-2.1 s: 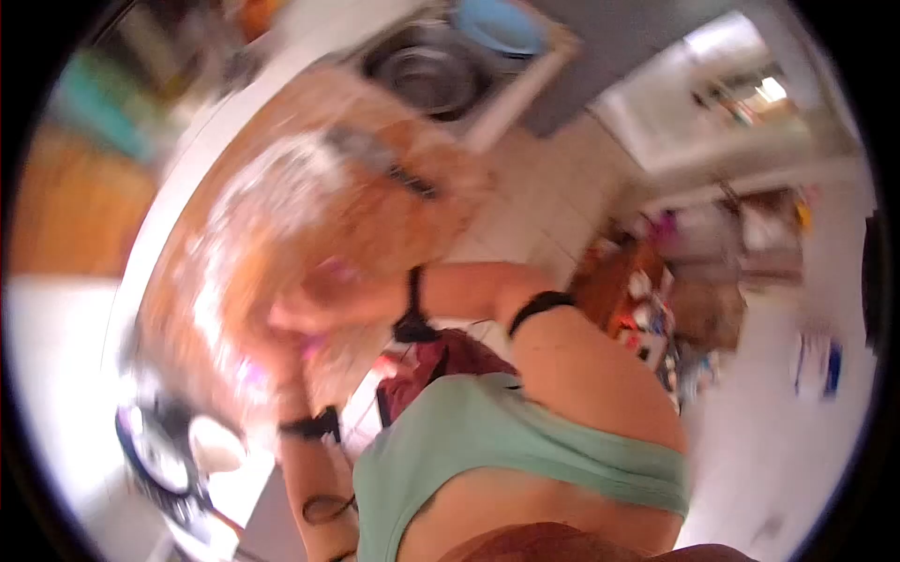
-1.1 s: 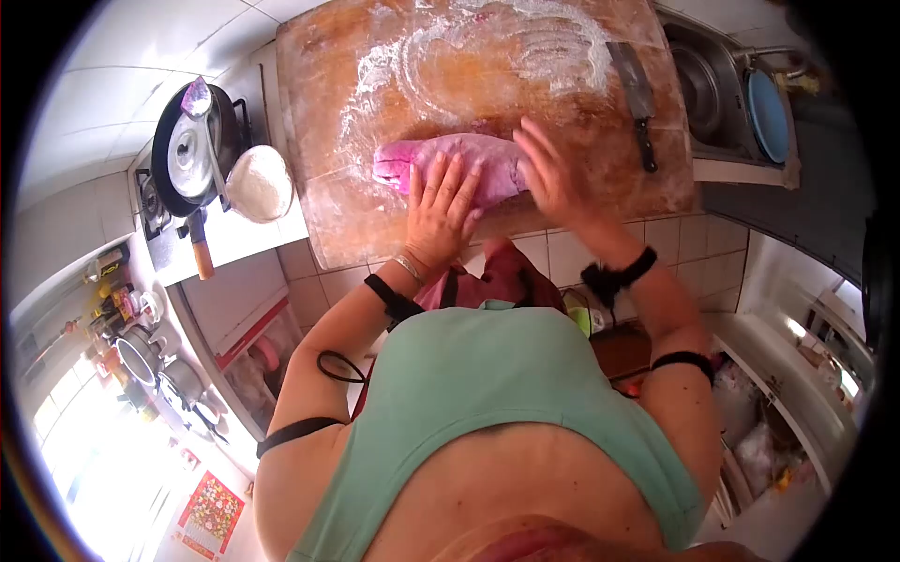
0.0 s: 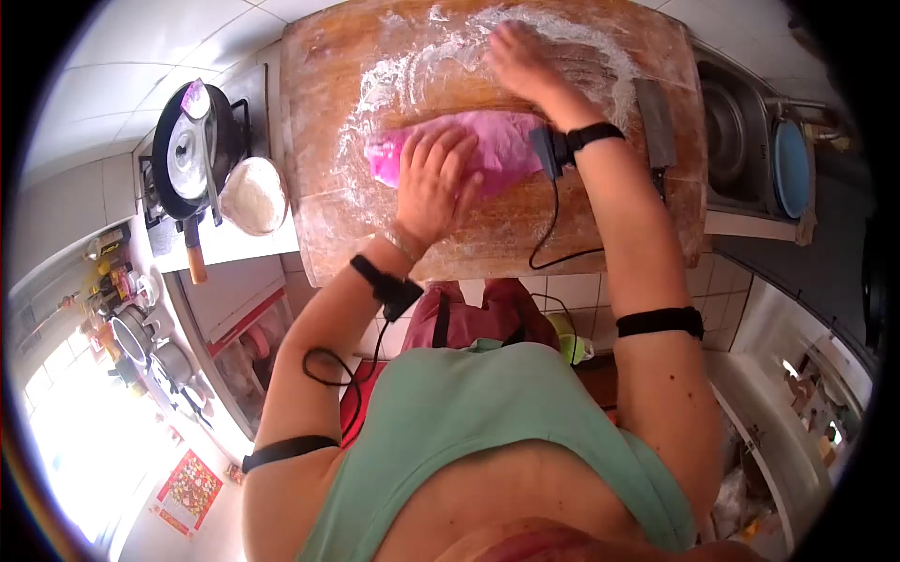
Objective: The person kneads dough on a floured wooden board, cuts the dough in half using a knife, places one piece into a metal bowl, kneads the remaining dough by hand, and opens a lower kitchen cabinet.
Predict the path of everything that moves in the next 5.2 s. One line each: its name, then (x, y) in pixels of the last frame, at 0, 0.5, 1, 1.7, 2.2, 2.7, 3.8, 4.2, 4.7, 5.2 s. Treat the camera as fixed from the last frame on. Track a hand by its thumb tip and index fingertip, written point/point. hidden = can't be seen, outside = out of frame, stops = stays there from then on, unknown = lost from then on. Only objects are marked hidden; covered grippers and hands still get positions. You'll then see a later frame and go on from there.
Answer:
pink dough: (461, 152) (458, 171) (467, 168) (466, 172) (462, 172) (456, 138) (468, 127) (496, 94) (492, 151) (493, 190)
left hand: (478, 174)/(474, 137) (471, 222)/(471, 181) (472, 225)/(470, 185) (477, 228)/(470, 185) (471, 230)/(466, 186) (455, 155)/(445, 113) (431, 133)/(419, 92) (471, 49)/(457, 40) (414, 105)/(421, 117) (494, 205)/(498, 171)
right hand: (484, 54)/(491, 43) (448, 109)/(455, 100) (497, 90)/(490, 69) (456, 106)/(471, 107) (467, 140)/(458, 123) (459, 145)/(465, 101) (465, 75)/(449, 73) (581, 112)/(573, 115) (490, 103)/(502, 75) (488, 221)/(504, 175)

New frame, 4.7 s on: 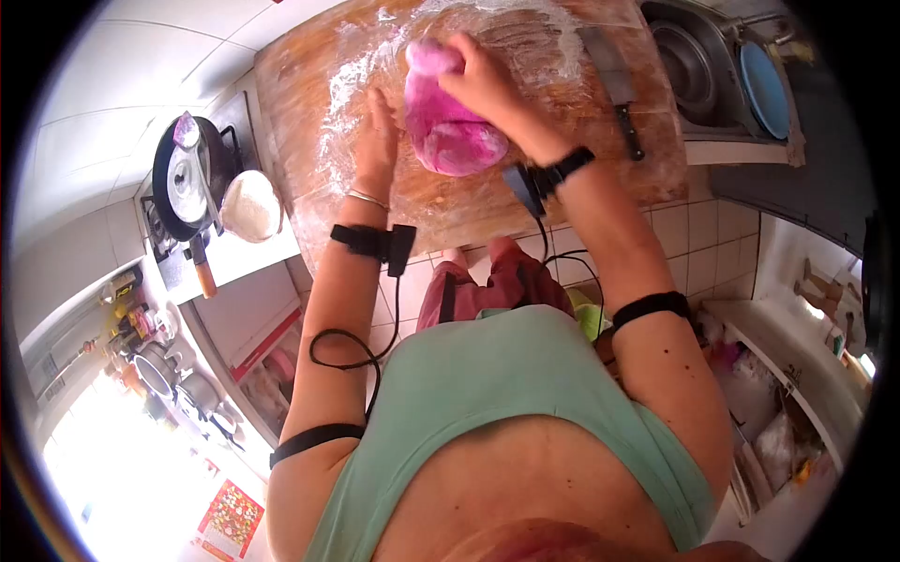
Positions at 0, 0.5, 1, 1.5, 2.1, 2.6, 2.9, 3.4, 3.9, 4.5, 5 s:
pink dough: (450, 115) (456, 145) (457, 99) (442, 107) (455, 133) (454, 107) (444, 128) (470, 127) (492, 106) (503, 112) (507, 95)
left hand: (374, 91)/(387, 106) (461, 161)/(457, 128) (431, 25)/(438, 50) (466, 94)/(461, 71) (448, 119)/(446, 96) (434, 99)/(409, 76) (445, 162)/(406, 122) (455, 158)/(451, 124) (464, 114)/(461, 72) (486, 119)/(477, 70) (505, 104)/(483, 54)
right hand: (438, 73)/(444, 48) (456, 173)/(461, 129) (470, 46)/(476, 54) (457, 96)/(465, 64) (451, 140)/(459, 103) (464, 47)/(472, 75) (460, 108)/(470, 74) (463, 118)/(492, 77) (527, 39)/(497, 51) (517, 50)/(495, 54) (523, 28)/(499, 41)

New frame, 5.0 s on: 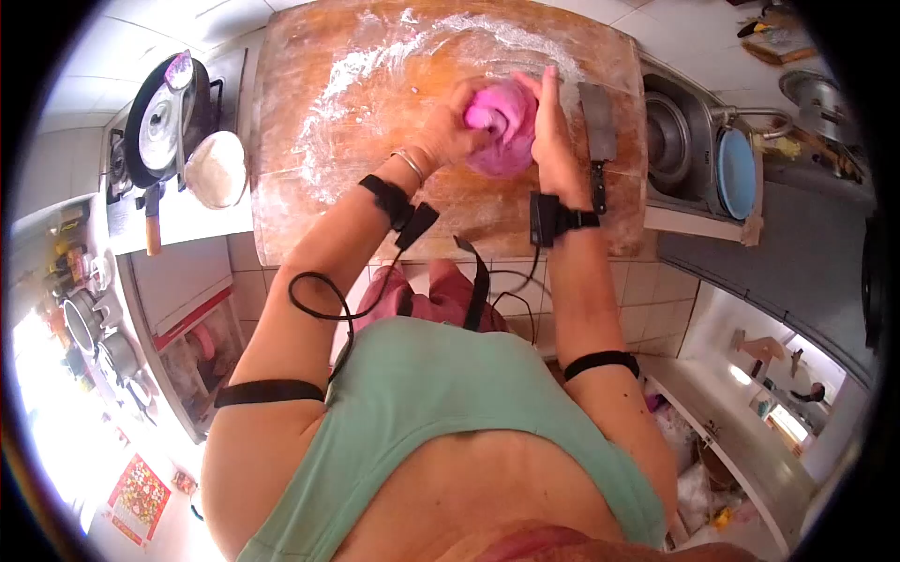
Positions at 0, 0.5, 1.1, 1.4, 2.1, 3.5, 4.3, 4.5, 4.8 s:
pink dough: (501, 128) (502, 123) (506, 129) (496, 131) (509, 126) (357, 221) (428, 155) (428, 159) (419, 158)
left hand: (497, 136)/(493, 84) (498, 130)/(491, 74) (505, 142)/(495, 83) (493, 160)/(471, 96) (468, 125)/(486, 128) (335, 176)/(363, 150) (378, 120)/(376, 106) (431, 137)/(431, 100) (427, 206)/(444, 165)
right hand: (537, 71)/(508, 75) (542, 67)/(508, 74) (545, 76)/(514, 77) (524, 88)/(528, 79) (551, 92)/(538, 103) (412, 184)/(411, 159) (453, 113)/(447, 114) (447, 113)/(445, 101) (393, 192)/(408, 139)

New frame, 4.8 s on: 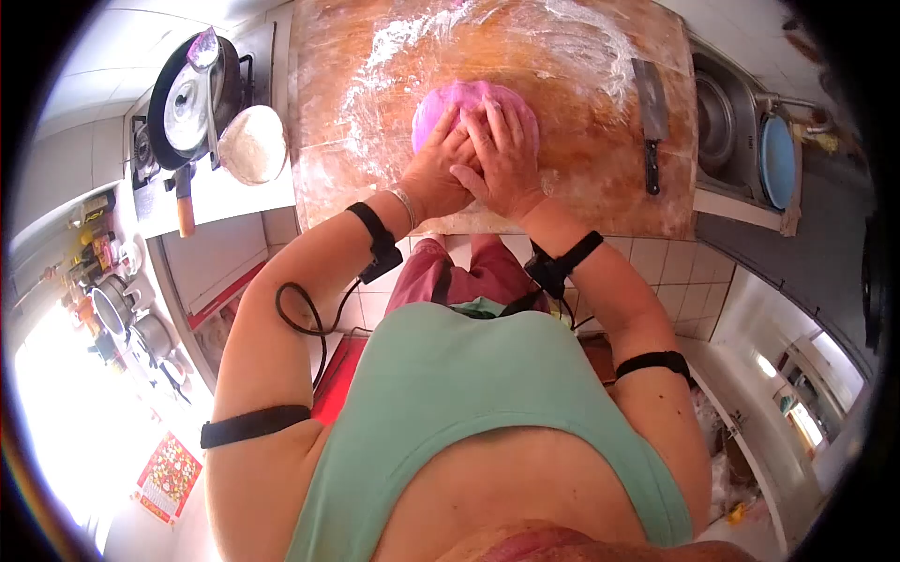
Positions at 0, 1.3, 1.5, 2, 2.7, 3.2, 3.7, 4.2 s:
black-handled cleaver: (651, 119) (670, 84) stops
white flour bowl: (253, 145) (253, 145) (253, 145) (253, 145) (259, 148) (294, 166) (253, 172) (255, 163)
left hand: (485, 180)/(503, 138) (498, 156)/(504, 108) (491, 157)/(489, 108) (310, 158)/(285, 155) (250, 180)/(265, 179) (272, 192)/(283, 193) (248, 199)/(263, 195) (253, 188)/(263, 183)
right hand: (452, 166)/(467, 111) (679, 134)/(688, 135) (645, 80)/(651, 69) (562, 93)/(559, 86) (317, 170)/(317, 163) (302, 141)/(300, 130) (588, 7)/(587, 1) (527, 106)/(518, 90)

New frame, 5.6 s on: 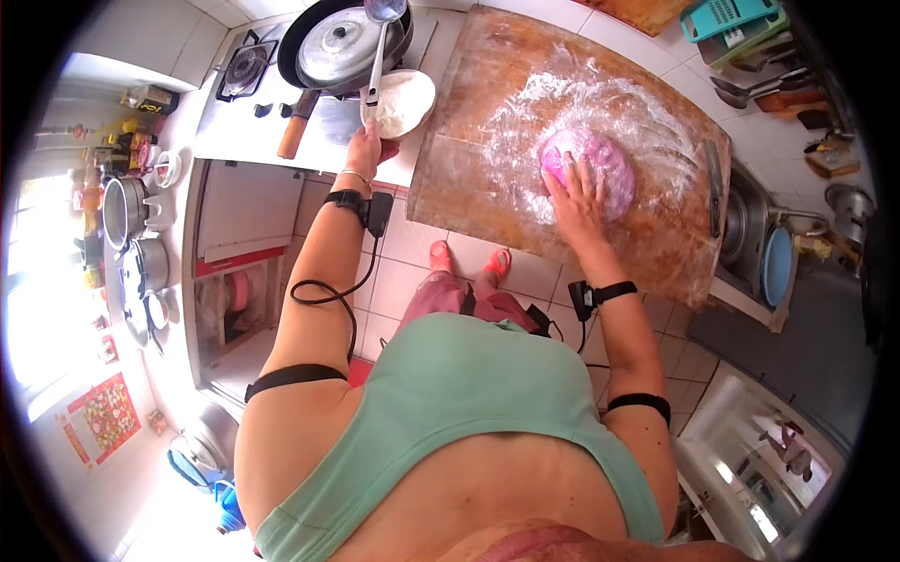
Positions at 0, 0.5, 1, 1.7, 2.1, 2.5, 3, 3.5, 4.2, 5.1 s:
pink dough: (588, 176) (588, 175) (586, 175) (577, 176) (548, 169) (577, 120) (587, 193) (574, 175) (578, 170) (581, 171)
left hand: (374, 116)/(385, 125) (418, 126)/(412, 132) (601, 206)/(615, 168) (587, 146)/(566, 121) (539, 158)/(512, 154) (578, 93)/(553, 89) (587, 180)/(564, 150) (587, 210)/(604, 170) (579, 159)/(576, 137) (305, 267)/(304, 260)
right hand: (556, 194)/(545, 170) (566, 200)/(570, 169) (571, 208)/(597, 173) (622, 190)/(634, 190) (583, 161)/(597, 155) (616, 118)/(620, 120) (624, 184)/(624, 182) (583, 199)/(608, 165) (587, 163)/(582, 140) (516, 180)/(525, 162)

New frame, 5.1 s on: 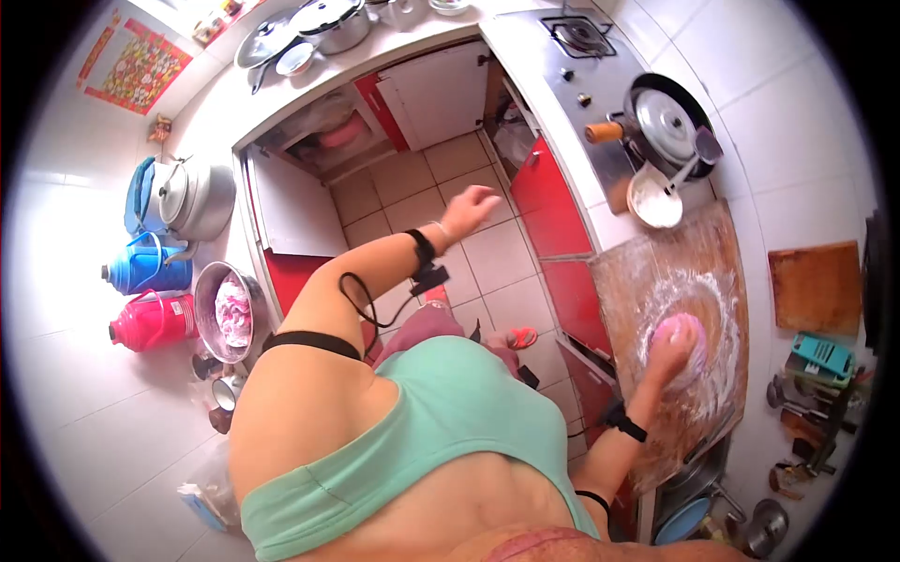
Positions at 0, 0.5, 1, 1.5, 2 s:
red cabinet door: (382, 112) (382, 112) (382, 112) (384, 111) (426, 83)
left hand: (497, 200)/(492, 193) (363, 149)/(363, 149) (357, 103)/(351, 102) (366, 115)/(369, 114) (377, 128)/(385, 111)
right hand: (672, 322)/(683, 317) (489, 187)/(493, 177) (459, 125)/(463, 119) (432, 106)/(437, 103) (415, 102)/(447, 101)

